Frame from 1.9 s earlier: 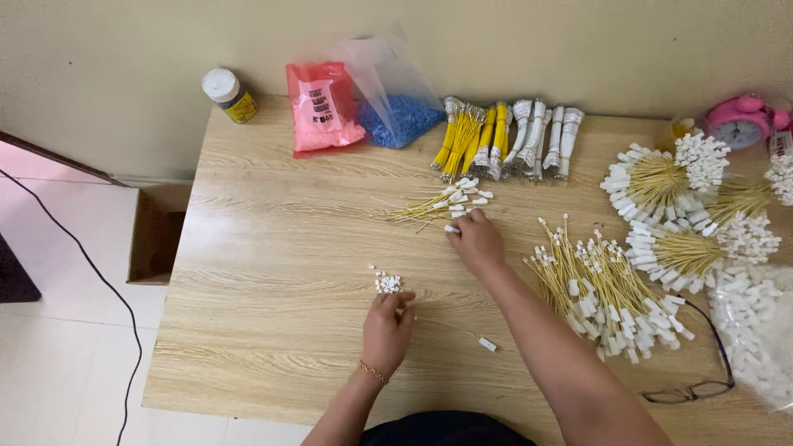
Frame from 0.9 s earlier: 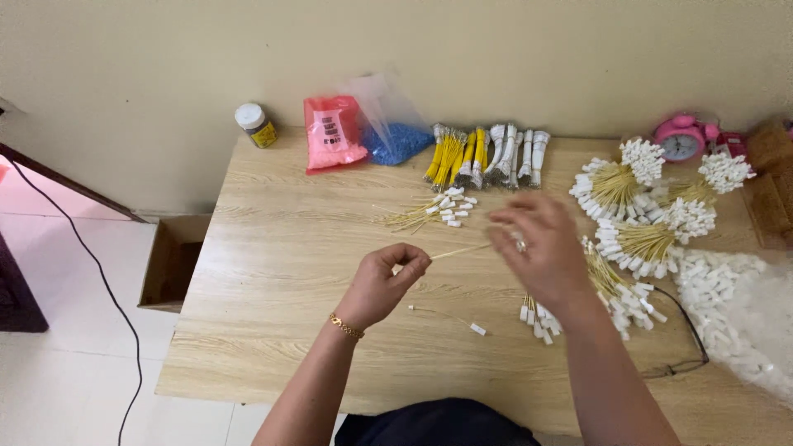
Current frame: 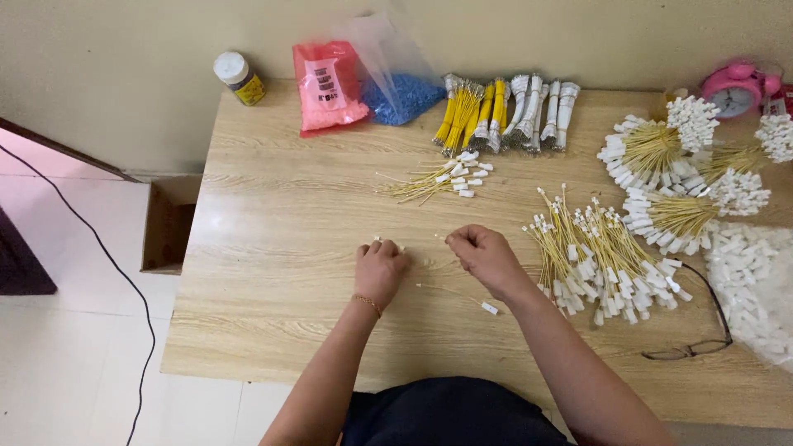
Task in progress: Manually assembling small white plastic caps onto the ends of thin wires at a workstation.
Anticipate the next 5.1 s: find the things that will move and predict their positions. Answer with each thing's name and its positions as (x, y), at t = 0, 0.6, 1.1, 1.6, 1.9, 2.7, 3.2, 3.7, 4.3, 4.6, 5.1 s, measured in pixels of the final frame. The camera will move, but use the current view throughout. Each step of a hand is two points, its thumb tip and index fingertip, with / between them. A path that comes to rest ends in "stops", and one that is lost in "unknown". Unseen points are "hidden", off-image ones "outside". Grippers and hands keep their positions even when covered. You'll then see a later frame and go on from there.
thin yellow wire with white connector: (447, 239) (452, 242) (476, 260) (473, 262) (467, 259) (453, 259) (462, 253) (463, 251) (462, 248) (454, 270) (464, 296)
tiny white plastic cap: hidden (435, 234) (437, 242) (441, 243) (441, 240) (436, 239) (438, 241) (439, 240) (446, 242) (437, 260) (427, 281)
left hand: (406, 264)/(404, 263) (430, 236)/(427, 223) (431, 248)/(438, 236) (432, 249)/(442, 239) (431, 246)/(440, 236) (426, 246)/(435, 238) (431, 248)/(437, 237) (433, 245)/(436, 236) (440, 245)/(441, 237) (433, 268)/(432, 264) (416, 269)/(417, 258)
right hand: (450, 240)/(449, 242) (460, 249)/(460, 243) (465, 263)/(470, 266) (471, 258)/(470, 267) (466, 252)/(463, 264) (457, 274)/(456, 272) (467, 253)/(468, 263) (468, 249)/(473, 261) (458, 240)/(463, 252) (453, 246)/(453, 240) (479, 167)/(475, 161)

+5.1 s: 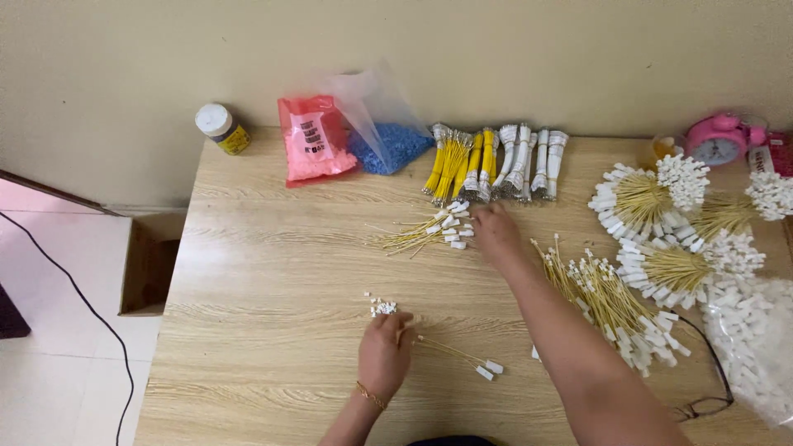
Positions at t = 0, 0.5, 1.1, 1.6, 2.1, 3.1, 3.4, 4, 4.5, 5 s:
thin yellow wire with white connector: hidden (464, 285) (468, 339) (437, 333) (450, 317) (466, 357) (463, 359) (464, 350) (466, 349) (458, 353)
tiny white plastic cap: hidden hidden hidden hidden (371, 290) (437, 327) (436, 333) (439, 328) (445, 329) (431, 317)
left hand: (410, 330)/(411, 318) (468, 295)/(463, 272) (407, 333)/(411, 328) (426, 335)/(426, 332) (371, 298)/(373, 289) (426, 331)/(437, 317) (424, 336)/(434, 322) (428, 334)/(438, 318) (437, 333)/(443, 322) (419, 322)/(428, 308)
right hand: (472, 220)/(468, 212) (472, 287)/(470, 282) (494, 351)/(491, 313) (444, 327)/(443, 326) (449, 313)/(449, 313) (470, 373)/(471, 370) (467, 374)/(465, 376) (463, 362)/(466, 369) (456, 362)/(463, 365) (473, 387)/(464, 385)

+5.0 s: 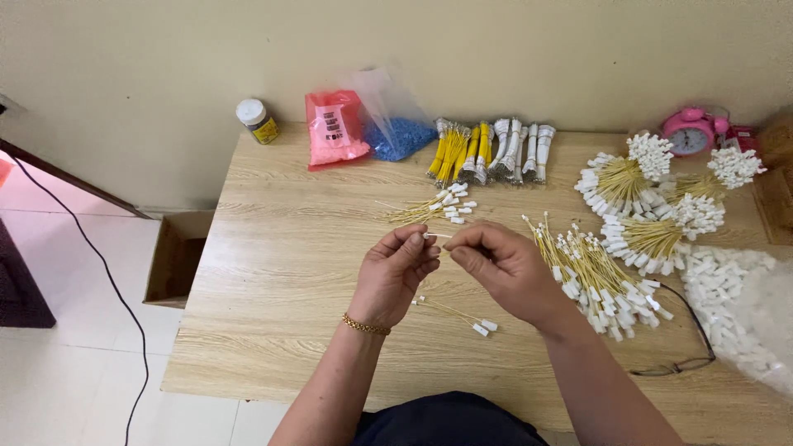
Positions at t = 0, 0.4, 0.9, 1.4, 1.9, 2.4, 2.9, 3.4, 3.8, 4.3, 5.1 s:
thin yellow wire with white connector: (445, 242) (453, 245) (453, 244) (455, 248) (450, 307) stops
thin yellow wire with white connector: hidden hidden hidden hidden hidden (429, 196) (451, 215) (455, 254) (430, 264) (424, 249) (435, 249)
tiny white plastic cap: (426, 235) (432, 241) (435, 242) (437, 247) (428, 279) (422, 301) stops
left hand: (417, 236)/(424, 228) (423, 243)/(427, 232) (423, 244)/(427, 235) (429, 249)/(432, 241) (418, 302)/(420, 299) (410, 280)/(411, 270) (451, 220)/(449, 208) (425, 255)/(425, 256) (421, 265)/(424, 268) (382, 273)/(382, 265) (418, 252)/(422, 243)
right hand: (454, 250)/(446, 250) (448, 247)/(455, 248) (448, 243)/(457, 251) (442, 243)/(449, 249) (460, 255)/(462, 256) (443, 186)/(444, 199) (460, 218)/(460, 213) (474, 253)/(467, 240) (433, 263)/(433, 268) (427, 251)/(425, 251) (440, 252)/(439, 254)

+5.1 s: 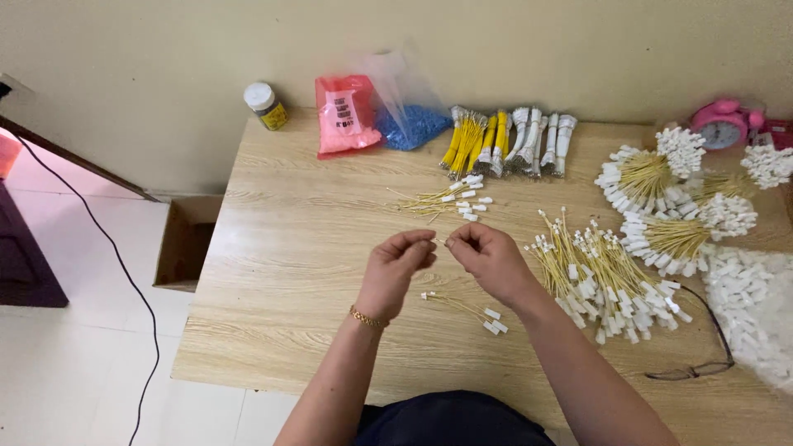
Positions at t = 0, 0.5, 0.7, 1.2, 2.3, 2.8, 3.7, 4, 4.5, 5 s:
thin yellow wire with white connector: (446, 243) (457, 246) (467, 240) (456, 256) (461, 246) (465, 250) (449, 277) (456, 264) (460, 273) (462, 246)
tiny white plastic cap: (432, 240) (444, 247) (439, 237) (443, 239) (446, 241) (450, 245) (431, 265) (435, 254) (442, 260) (451, 244)
left hand: (428, 245)/(433, 235) (442, 249)/(443, 241) (429, 240)/(434, 228) (430, 236)/(440, 229) (435, 240)/(441, 235) (440, 244)/(445, 237) (416, 257)/(428, 249) (424, 248)/(434, 238) (432, 249)/(445, 242) (453, 234)/(460, 230)
right hand: (452, 245)/(450, 247) (456, 247)/(457, 243) (469, 238)/(466, 243) (461, 248)/(464, 251) (455, 247)/(459, 252) (456, 253)/(461, 257) (445, 290)/(443, 288) (448, 275)/(453, 276) (444, 275)/(456, 285) (453, 252)/(461, 261)

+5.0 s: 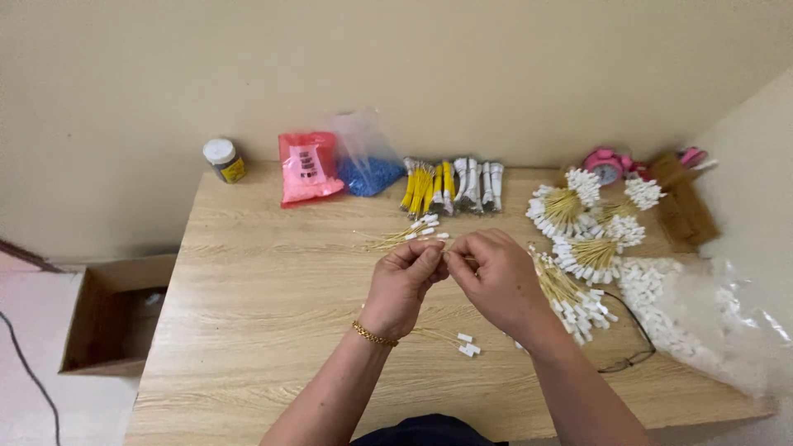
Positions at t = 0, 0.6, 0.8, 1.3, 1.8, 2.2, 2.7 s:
thin yellow wire with white connector: (449, 253) (426, 303) (422, 304) (435, 308) stops
thin yellow wire with white connector: hidden hidden (407, 228) (406, 212) (437, 220) (424, 244) (405, 268)
tiny white plastic cap: (442, 250) (410, 299) (403, 300) stops
left hand: (435, 248)/(439, 244) (383, 244)/(383, 241) (404, 237)/(402, 234) (412, 215)/(409, 207) (411, 235)/(413, 231) (398, 252)/(396, 255) (392, 265)/(391, 268)
right hand: (445, 256)/(452, 263) (416, 305)/(420, 304) (414, 306)/(417, 300) (436, 234)/(436, 226) (464, 202)/(464, 195) (436, 234)/(435, 220) (412, 267)/(414, 269)

